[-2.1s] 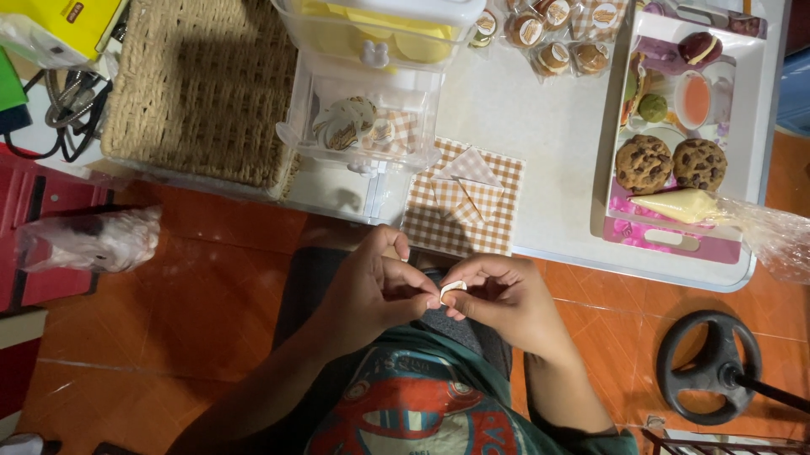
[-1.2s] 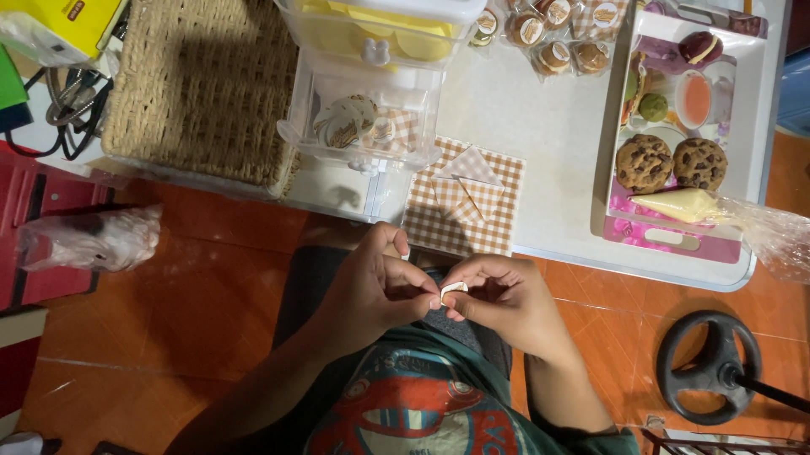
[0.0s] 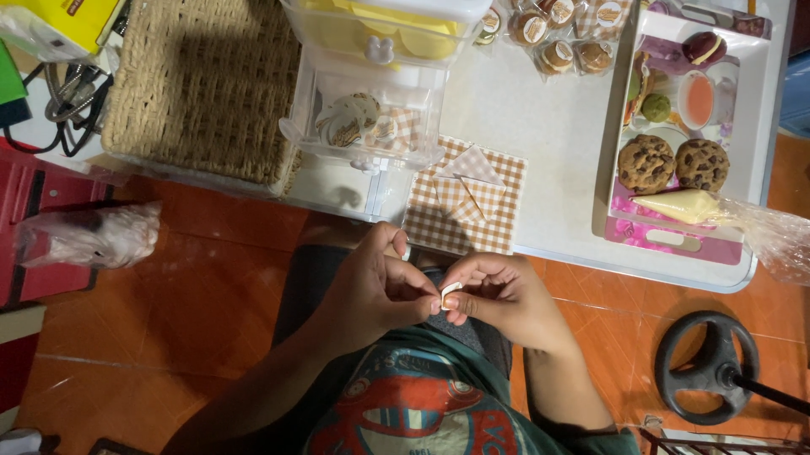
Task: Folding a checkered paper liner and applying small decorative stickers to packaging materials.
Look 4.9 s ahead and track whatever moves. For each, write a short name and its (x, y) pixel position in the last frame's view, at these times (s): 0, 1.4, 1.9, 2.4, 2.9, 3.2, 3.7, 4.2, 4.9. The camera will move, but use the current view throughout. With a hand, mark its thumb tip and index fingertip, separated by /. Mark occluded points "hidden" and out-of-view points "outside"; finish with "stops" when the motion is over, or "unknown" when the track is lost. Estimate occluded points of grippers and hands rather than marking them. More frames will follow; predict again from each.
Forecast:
left hand: (439, 307)/(416, 260) (436, 298)/(415, 255) (437, 296)/(415, 254) (436, 293)/(411, 249) (433, 295)/(411, 250) (435, 293)/(413, 248) (437, 293)/(413, 253) (437, 295)/(414, 251) (430, 288)/(406, 250)

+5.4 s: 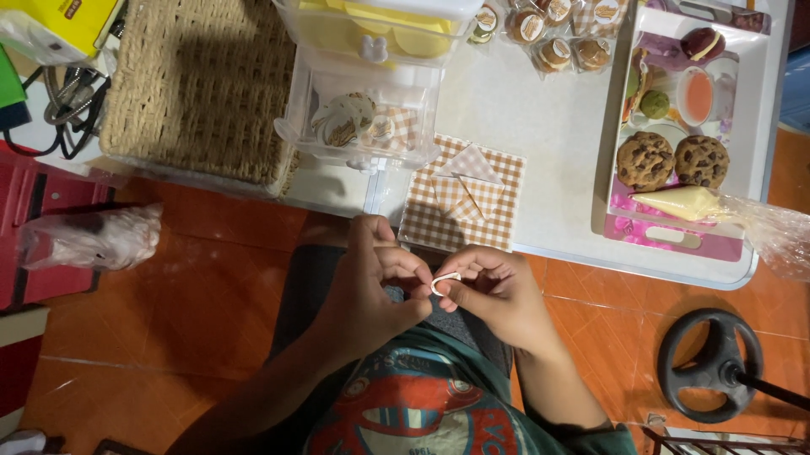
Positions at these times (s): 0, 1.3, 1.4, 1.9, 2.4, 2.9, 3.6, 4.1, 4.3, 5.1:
small round sticker: (444, 281) (465, 280) (465, 280) (467, 292) (466, 293) (465, 294) (468, 298) (474, 302) (475, 303) (476, 278)
left hand: (426, 290)/(403, 238) (447, 291)/(402, 247) (449, 292)/(402, 247) (450, 300)/(416, 243) (451, 302)/(416, 244) (451, 300)/(412, 241) (455, 302)/(413, 244) (462, 309)/(424, 238) (465, 310)/(422, 240) (452, 290)/(427, 219)
right hand: (438, 290)/(438, 277) (458, 287)/(459, 274) (458, 286)/(462, 278) (455, 296)/(468, 292) (456, 294)/(466, 294) (454, 293)/(465, 294) (455, 296)/(467, 294) (461, 303)/(475, 299) (461, 305)/(478, 299) (469, 279)/(473, 271)

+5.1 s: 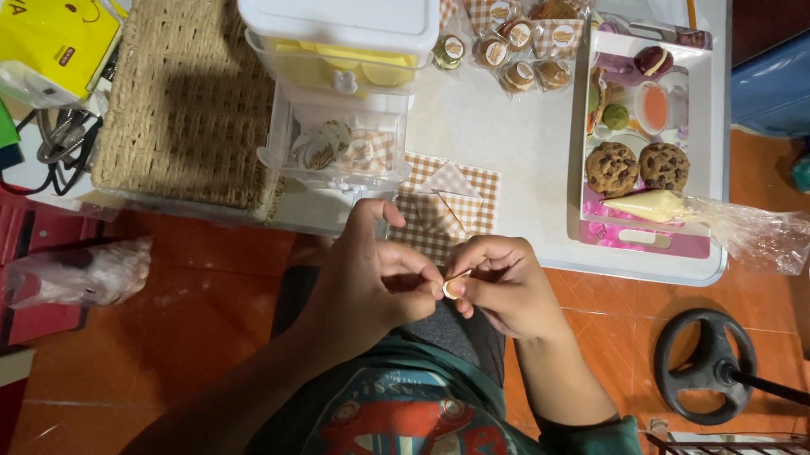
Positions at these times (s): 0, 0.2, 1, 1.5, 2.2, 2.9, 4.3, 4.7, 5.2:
small round sticker: (453, 286) (456, 290) (449, 290) (439, 298) (524, 315) (520, 297) (453, 242) (450, 259) (502, 194)
pale yellow sticker backing: hidden hidden hidden (433, 306) (411, 242) hidden hidden hidden hidden
left hand: (431, 298)/(404, 233) (437, 302)/(402, 230) (430, 300)/(401, 240) (422, 313)/(405, 246) (389, 259)/(392, 249) (323, 46)/(316, 62) (438, 243)/(439, 243) (439, 256)/(439, 253) (439, 235)/(444, 207)
right hand: (448, 287)/(451, 279) (451, 293)/(454, 283) (440, 291)/(446, 286) (439, 306)/(438, 274) (526, 311)/(537, 312) (530, 296)/(530, 292) (469, 250)/(518, 202) (456, 269)/(501, 220) (492, 221)/(531, 190)

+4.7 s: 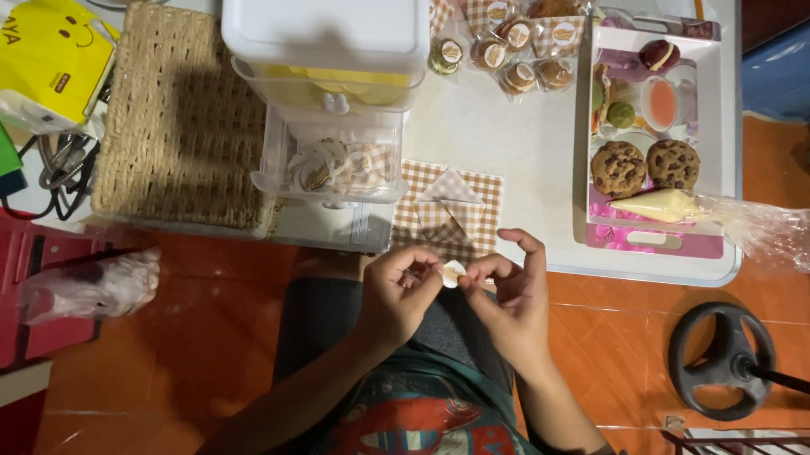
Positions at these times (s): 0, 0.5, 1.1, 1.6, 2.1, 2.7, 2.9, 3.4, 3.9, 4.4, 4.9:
small round sticker: (452, 273) (504, 203) (454, 191) (452, 199) (448, 209) (444, 209) (444, 208) (442, 210) hidden hidden hidden
left hand: (440, 270)/(441, 267) (441, 245)/(445, 217) (431, 250)/(436, 234) (427, 254)/(434, 221) (432, 258)/(431, 219) (435, 256)/(436, 215) (435, 255)/(437, 217) (438, 260)/(432, 220) (438, 254)/(432, 220) (436, 257)/(432, 219) (395, 268)/(403, 253)
right hand: (458, 283)/(503, 233) (495, 230)/(534, 199) (463, 215)/(461, 178) (449, 215)/(457, 179) (462, 210)/(477, 176) (447, 219)/(465, 189) (449, 218)/(466, 189) (451, 217)/(466, 192) (442, 229)/(445, 214) (439, 230)/(432, 210) (434, 225)/(435, 211)

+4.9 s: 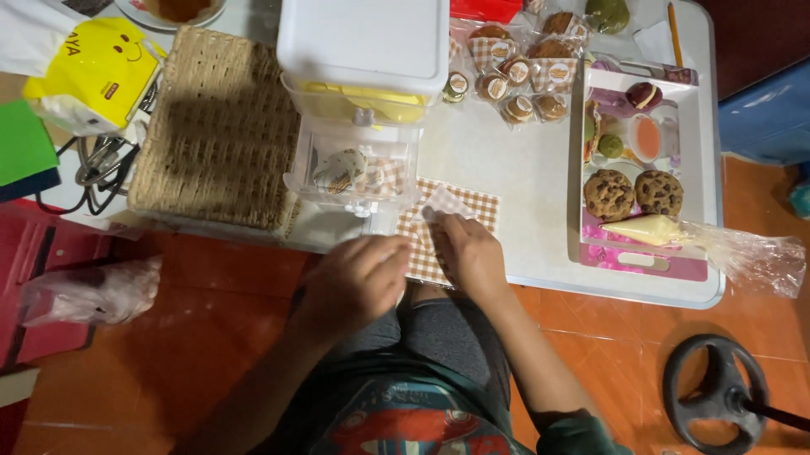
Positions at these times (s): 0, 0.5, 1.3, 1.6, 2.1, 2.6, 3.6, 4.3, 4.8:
small round sticker: hidden (450, 237) (478, 249) (409, 242) hidden hidden hidden hidden hidden
folded checkered paper liner: (439, 207) (439, 207) (469, 237) (399, 231) (382, 175) stops
stack of checkered paper sheets: (438, 235) (438, 235) (438, 235) (438, 235) (438, 235) (438, 235) (453, 239) (461, 257) (457, 254)
left hand: (403, 271)/(411, 257) (390, 280)/(404, 269) (397, 280)/(409, 268) (411, 280)/(420, 277) (349, 213)/(350, 212) (347, 214)/(338, 226) (372, 275)/(368, 277) (431, 301)/(437, 297) (438, 288)/(437, 286)
right hand: (438, 238)/(439, 224) (458, 247)/(489, 210) (489, 256)/(502, 241) (431, 244)/(429, 219) (412, 221)/(419, 180) (447, 228)/(444, 205) (476, 283)/(467, 279) (502, 282)/(505, 278) (503, 285)/(494, 263)

